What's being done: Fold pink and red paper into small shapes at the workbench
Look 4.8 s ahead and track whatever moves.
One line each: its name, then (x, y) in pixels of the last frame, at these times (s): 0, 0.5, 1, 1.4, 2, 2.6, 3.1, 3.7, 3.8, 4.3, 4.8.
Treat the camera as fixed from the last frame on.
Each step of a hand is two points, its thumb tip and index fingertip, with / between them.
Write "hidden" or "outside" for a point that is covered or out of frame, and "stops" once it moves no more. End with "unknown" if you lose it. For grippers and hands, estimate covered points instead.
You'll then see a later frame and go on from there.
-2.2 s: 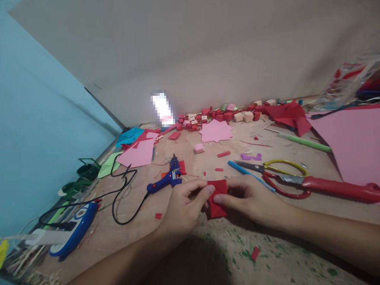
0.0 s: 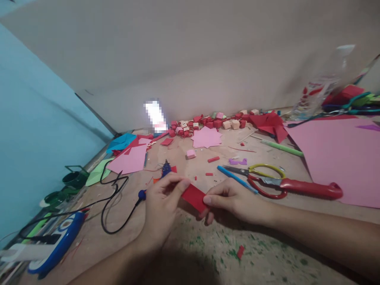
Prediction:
small creased red paper: (194, 197) (206, 191) (207, 187) (204, 189) (206, 188) (203, 188) (204, 186) (207, 190) (208, 189) (209, 187) (204, 188)
left hand: (185, 178)/(186, 183) (213, 216)/(216, 210) (204, 187)/(203, 191) (206, 190)/(202, 194) (208, 195)/(199, 194) (215, 204)/(199, 190) (211, 201)/(200, 189) (203, 191)/(199, 190) (201, 188)/(198, 191) (202, 191)/(197, 184) (198, 185)/(192, 182)
right hand: (200, 200)/(206, 220) (204, 186)/(212, 198) (203, 181)/(212, 194) (203, 181)/(206, 187) (204, 187)/(199, 187) (200, 192)/(196, 183) (200, 193)/(197, 180) (206, 188)/(200, 181) (207, 188)/(201, 182) (203, 190)/(207, 194) (204, 189)/(200, 186)

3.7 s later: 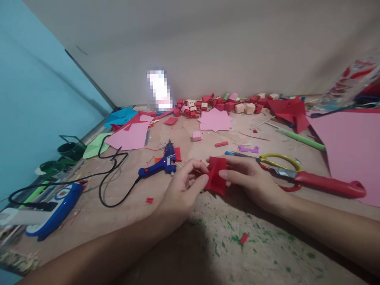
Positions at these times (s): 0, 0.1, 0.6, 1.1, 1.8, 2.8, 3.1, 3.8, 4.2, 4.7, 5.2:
small creased red paper: (216, 176) (218, 175) (218, 173) (214, 174) (203, 167) (213, 179) (214, 179) (216, 190) (216, 194) (212, 187) (211, 198)
left hand: (213, 176)/(207, 175) (210, 173)/(205, 175) (211, 177)/(205, 168) (206, 169)/(199, 166) (200, 163)/(191, 150) (210, 175)/(213, 177) (210, 174)/(213, 177) (210, 176)/(215, 183) (212, 179)/(214, 187) (208, 174)/(211, 181) (210, 175)/(210, 181)
right hand: (216, 174)/(208, 165) (217, 173)/(210, 166) (211, 175)/(215, 180) (214, 174)/(208, 171) (214, 188)/(205, 170) (208, 178)/(212, 183) (208, 179)/(212, 182) (214, 174)/(214, 184) (213, 175)/(217, 185) (212, 180)/(214, 193) (207, 187)/(218, 206)

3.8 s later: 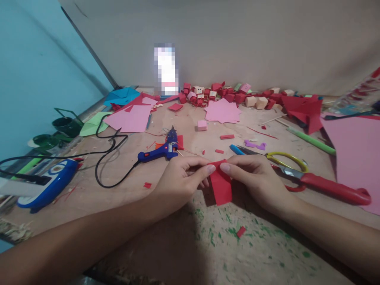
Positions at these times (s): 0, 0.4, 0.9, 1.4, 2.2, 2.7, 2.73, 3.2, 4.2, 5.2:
small creased red paper: (221, 182) (220, 186) (217, 179) (215, 190) (212, 163) (221, 159) (221, 159) (219, 164) (224, 169) (223, 172)
left hand: (216, 167)/(219, 175) (216, 171)/(218, 180) (214, 165)/(216, 172) (215, 166)/(215, 173) (206, 152)/(205, 153) (220, 172)/(213, 160) (218, 168)/(209, 159) (217, 156)/(208, 160) (221, 158)/(214, 167) (220, 171)/(215, 168)
right hand: (220, 166)/(218, 176) (221, 166)/(222, 177) (218, 172)/(218, 185) (212, 178)/(221, 199) (220, 166)/(218, 184) (226, 155)/(225, 168) (226, 155)/(225, 168) (223, 157)/(222, 170) (225, 156)/(222, 172) (224, 161)/(218, 162)

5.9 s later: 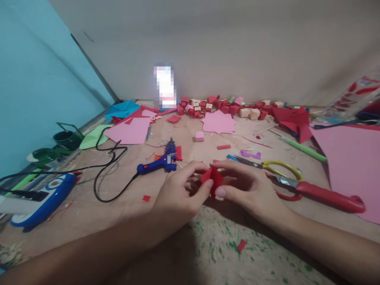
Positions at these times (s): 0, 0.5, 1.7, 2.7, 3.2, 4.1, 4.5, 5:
small creased red paper: (213, 181) (216, 180) (214, 181) (211, 182) (218, 177) (215, 176) (210, 169) (207, 166)
left hand: (212, 183)/(213, 175) (212, 178)/(213, 175) (205, 174)/(204, 171) (210, 174)/(209, 175) (213, 175)/(208, 167) (208, 169)/(201, 162) (205, 164)/(201, 161) (207, 166)/(199, 159)
right hand: (211, 188)/(209, 168) (218, 174)/(216, 170) (220, 175)/(214, 170) (214, 177)/(210, 182) (220, 169)/(219, 177) (218, 170)/(219, 177) (227, 171)/(215, 162) (227, 173)/(212, 159)

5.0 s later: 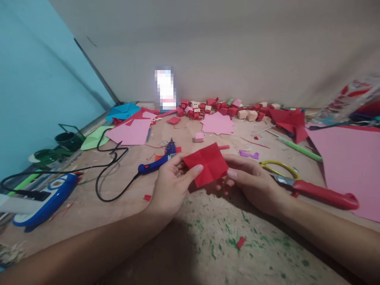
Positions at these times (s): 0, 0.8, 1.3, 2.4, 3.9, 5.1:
small creased red paper: (207, 165) (209, 172) (206, 173) (209, 194) stops
left hand: (207, 165)/(199, 158) (210, 169)/(208, 163) (200, 166)/(202, 163) (204, 205)/(206, 198) (204, 203)/(206, 202) (202, 205)/(206, 204)
right hand: (226, 171)/(212, 158) (216, 174)/(223, 181) (222, 169)/(219, 175) (221, 199)/(217, 196) (222, 210)/(212, 202) (224, 205)/(218, 202)

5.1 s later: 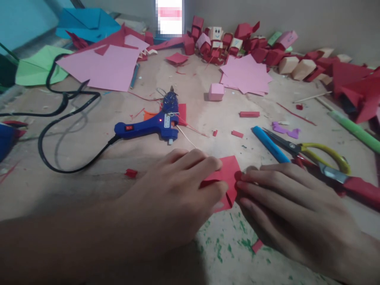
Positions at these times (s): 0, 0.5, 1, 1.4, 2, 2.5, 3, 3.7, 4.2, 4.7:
small creased red paper: (226, 181) (227, 181) (227, 177) (228, 166) (237, 167) (229, 165) (228, 164) (227, 165) (232, 168) (227, 167)
right hand: (244, 199)/(236, 194) (247, 229)/(235, 215) (261, 178)/(246, 173) (263, 183)/(247, 178) (275, 184)/(253, 183) (254, 198)/(236, 188) (251, 195)/(230, 184) (248, 196)/(232, 189) (266, 193)/(242, 173) (256, 186)/(244, 186)

